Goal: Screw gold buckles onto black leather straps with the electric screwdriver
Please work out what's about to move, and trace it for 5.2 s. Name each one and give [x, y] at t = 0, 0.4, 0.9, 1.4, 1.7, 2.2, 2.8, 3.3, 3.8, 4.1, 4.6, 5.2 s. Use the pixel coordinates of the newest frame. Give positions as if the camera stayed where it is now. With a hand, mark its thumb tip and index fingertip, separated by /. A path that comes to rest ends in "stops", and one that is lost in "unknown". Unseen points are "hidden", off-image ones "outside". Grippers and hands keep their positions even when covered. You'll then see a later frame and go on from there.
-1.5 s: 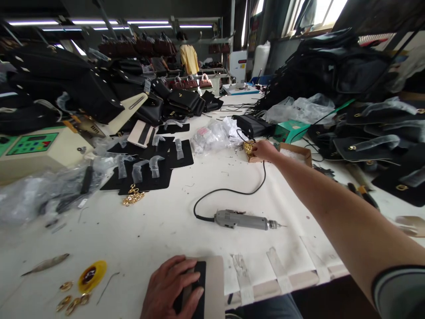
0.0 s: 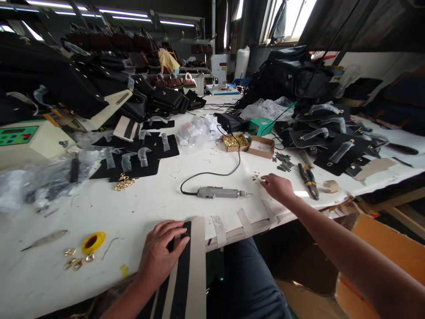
right hand: [262, 182]/[260, 181] [261, 178]/[258, 177] [259, 182]/[257, 183] [258, 178]/[257, 181] [260, 178]/[260, 181] [267, 178]/[266, 183] [260, 185]/[260, 188] [264, 176]/[260, 175] [262, 176]/[261, 178] [263, 179]/[262, 181] [262, 176]/[261, 178] [269, 178]/[270, 180]

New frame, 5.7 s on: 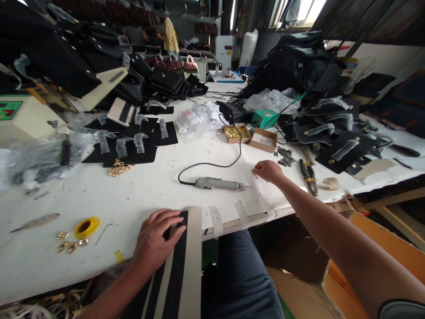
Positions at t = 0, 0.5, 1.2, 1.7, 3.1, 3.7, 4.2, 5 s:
right hand: [254, 172]/[255, 173] [271, 179]/[272, 184] [272, 166]/[271, 165] [273, 174]/[271, 176] [277, 175]/[273, 174] [270, 169]/[268, 170] [267, 172]/[264, 173] [277, 167]/[276, 165]

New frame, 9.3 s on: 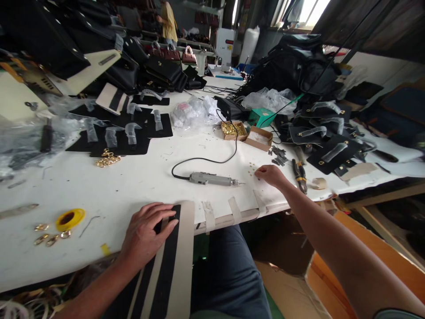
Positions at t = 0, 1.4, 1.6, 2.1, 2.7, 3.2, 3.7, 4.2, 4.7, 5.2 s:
beige panel with black leather stripes: [168, 261] [169, 267] [168, 272] [169, 276] [167, 278] [168, 278] [172, 273] [172, 269] [173, 270] [171, 276]
grey corded electric screwdriver: [213, 179] [213, 179] [213, 179] [213, 179] [213, 179] [213, 179] [213, 179] [213, 179] [202, 176] [179, 191]
right hand: [258, 174]/[257, 177] [257, 177]/[258, 180] [249, 182]/[251, 183] [176, 222]/[178, 224] [176, 220]/[181, 222] [175, 220]/[181, 222] [176, 220]/[181, 221] [191, 201]/[195, 195] [202, 184]/[202, 183] [153, 199]/[173, 201]

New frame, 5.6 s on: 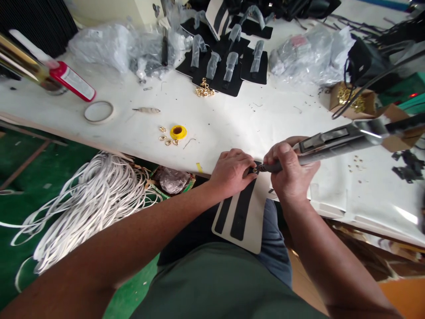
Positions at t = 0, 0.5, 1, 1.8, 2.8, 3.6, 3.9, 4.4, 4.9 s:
beige panel with black leather stripes: [240, 210] [240, 210] [243, 210] [243, 210] [243, 205] [251, 197] [252, 195] [259, 192] [267, 207]
grey corded electric screwdriver: [329, 144] [324, 147] [322, 152] [306, 147] [288, 153] stops
left hand: [255, 175]/[254, 169] [255, 175]/[255, 169] [257, 174]/[258, 169] [256, 174]/[257, 168] [254, 173]/[249, 150] [258, 179]/[252, 174] [250, 182]/[248, 180] [256, 186]/[258, 186] [259, 205]/[264, 208]
right hand: [280, 144]/[284, 157] [273, 149]/[276, 158] [271, 155]/[280, 159] [262, 152]/[272, 161] [261, 171]/[265, 158] [265, 177]/[271, 179] [266, 180]/[274, 185] [263, 190]/[273, 188] [274, 197]/[261, 189]

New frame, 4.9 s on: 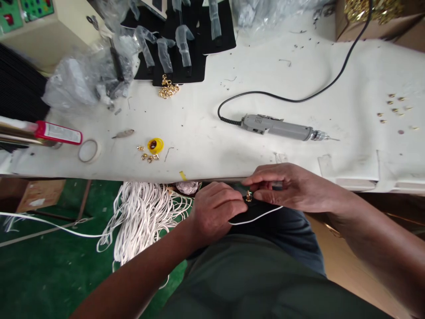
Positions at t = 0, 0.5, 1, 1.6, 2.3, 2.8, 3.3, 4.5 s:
beige panel with black leather stripes: [251, 211] [274, 278] [286, 304] [247, 226] [243, 204] [245, 204] [245, 204] [247, 209]
grey corded electric screwdriver: [282, 128] [282, 128] [282, 128] [282, 128] [282, 128] [276, 130] [277, 127] [306, 104]
left hand: [243, 208]/[248, 212] [255, 266]/[265, 276] [259, 279]/[275, 301] [247, 208]/[240, 198] [239, 165]/[240, 151] [242, 167]/[242, 159] stops
right hand: [255, 198]/[243, 189] [275, 270]/[261, 253] [284, 311]/[280, 278] [267, 225]/[261, 208] [248, 154]/[248, 150] [263, 134]/[274, 118] [258, 131]/[267, 119] [231, 140]/[258, 153]

